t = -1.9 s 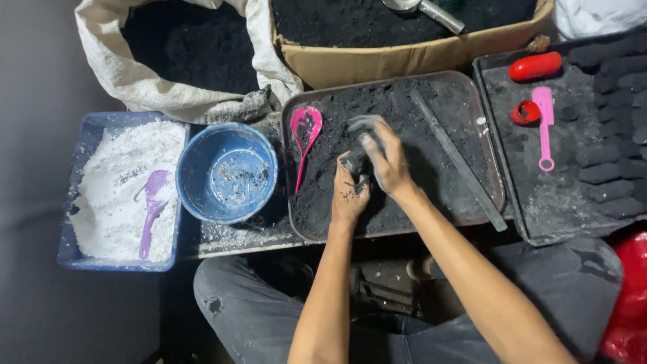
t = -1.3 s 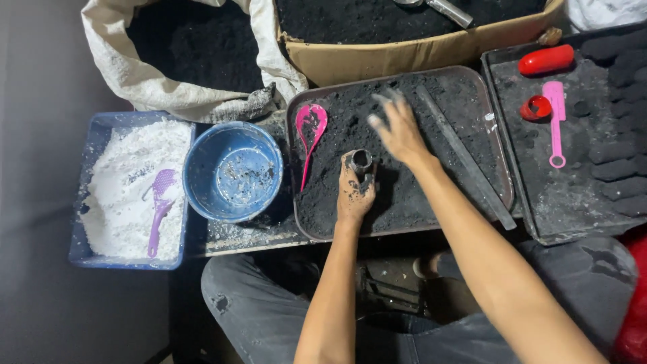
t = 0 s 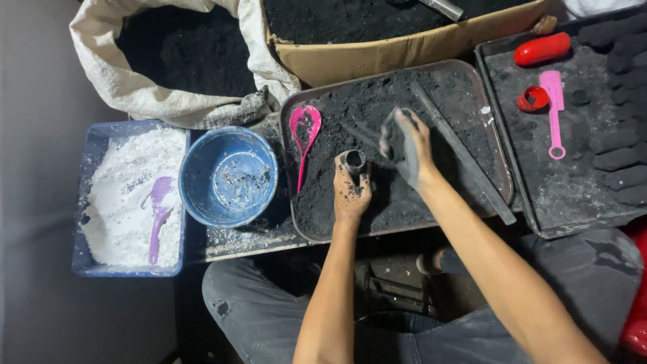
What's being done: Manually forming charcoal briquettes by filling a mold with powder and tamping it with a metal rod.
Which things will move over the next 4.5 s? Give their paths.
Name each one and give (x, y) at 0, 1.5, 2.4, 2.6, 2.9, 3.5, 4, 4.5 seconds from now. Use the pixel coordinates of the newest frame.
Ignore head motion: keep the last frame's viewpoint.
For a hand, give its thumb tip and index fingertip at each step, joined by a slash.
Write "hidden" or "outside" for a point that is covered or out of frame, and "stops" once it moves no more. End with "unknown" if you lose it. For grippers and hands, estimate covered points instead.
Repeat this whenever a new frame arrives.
left hand: (361, 166)/(352, 152) (364, 159)/(350, 151) (362, 162)/(352, 151) (373, 170)/(351, 151) (376, 172)/(353, 150) (361, 170)/(355, 151) stops
right hand: (397, 110)/(389, 119) (375, 204)/(369, 174) (370, 105)/(360, 112) (348, 127)/(341, 131) (342, 159)/(337, 151) (359, 178)/(354, 163) (369, 179)/(362, 173) (381, 181)/(351, 168)

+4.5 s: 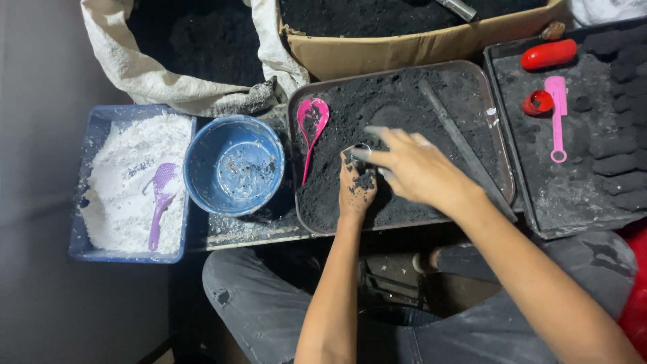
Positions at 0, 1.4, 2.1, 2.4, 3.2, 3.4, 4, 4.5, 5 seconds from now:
right hand: (390, 172)/(361, 158) (374, 179)/(372, 164) (377, 166)/(361, 141) (375, 192)/(361, 163) (374, 178)/(368, 162) (367, 180)/(366, 166) (370, 176)/(360, 166) (371, 179)/(363, 164) (391, 157)/(408, 125)

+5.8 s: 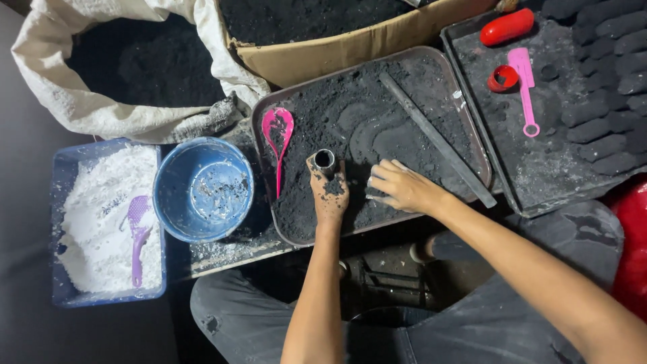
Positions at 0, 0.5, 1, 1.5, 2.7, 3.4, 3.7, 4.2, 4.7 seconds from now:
left hand: (338, 155)/(326, 154) (337, 158)/(325, 153) (341, 165)/(328, 155) (339, 162)/(326, 152) (341, 164)/(323, 150) (347, 180)/(334, 158) (309, 177)/(309, 169) (302, 147)/(303, 146) (349, 169)/(338, 159)
right hand: (373, 200)/(372, 187) (377, 108)/(370, 138) (323, 124)/(319, 125) (316, 171)/(309, 146) (359, 183)/(342, 172) (346, 180)/(345, 170) (344, 177)/(343, 166) (343, 175)/(340, 163) (334, 180)/(340, 164)

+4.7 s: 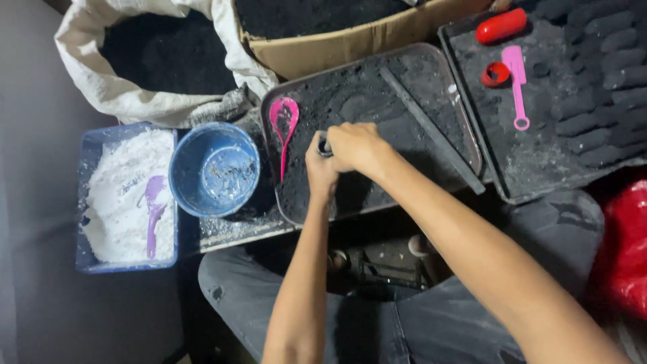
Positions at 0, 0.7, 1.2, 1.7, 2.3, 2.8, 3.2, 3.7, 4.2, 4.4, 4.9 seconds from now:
right hand: (332, 165)/(338, 151) (345, 176)/(339, 165) (335, 161)/(330, 153) (331, 170)/(331, 157) (331, 163)/(332, 157) (331, 170)/(339, 148) (328, 172)/(338, 144) (329, 171)/(336, 152) (340, 166)/(348, 157) stops

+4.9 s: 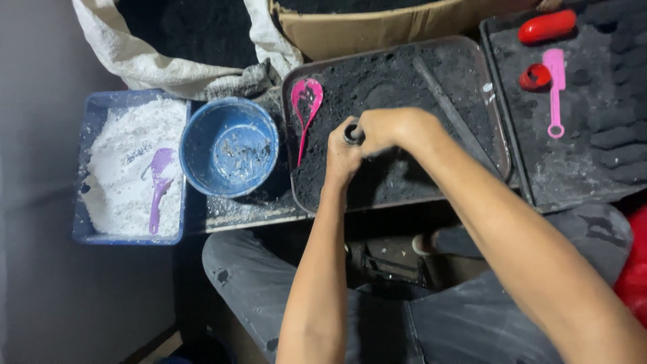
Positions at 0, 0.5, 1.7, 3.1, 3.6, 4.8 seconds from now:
long dark metal rod: (461, 124) (461, 124) (461, 124) (461, 124) (461, 124) (502, 146)
right hand: (363, 155)/(368, 145) (368, 156)/(357, 143) (364, 152)/(368, 134) (357, 145)/(358, 140) (357, 147)/(355, 138) (527, 172)/(505, 153)

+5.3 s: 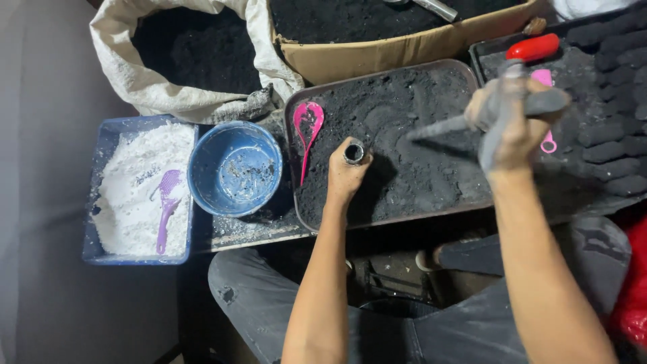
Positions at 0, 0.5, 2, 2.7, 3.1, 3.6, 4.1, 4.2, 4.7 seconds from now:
long dark metal rod: (475, 119) (463, 112) (362, 111) (389, 94) (384, 108) (385, 108) (393, 92) (386, 86) (381, 96)
right hand: (513, 73)/(504, 111) (556, 114)/(502, 114) (314, 65)/(341, 110) (367, 27)/(400, 89) (359, 61)/(380, 107) (361, 76)/(370, 104) (391, 74)/(389, 62) (382, 72)/(380, 60) (365, 49)/(371, 76)

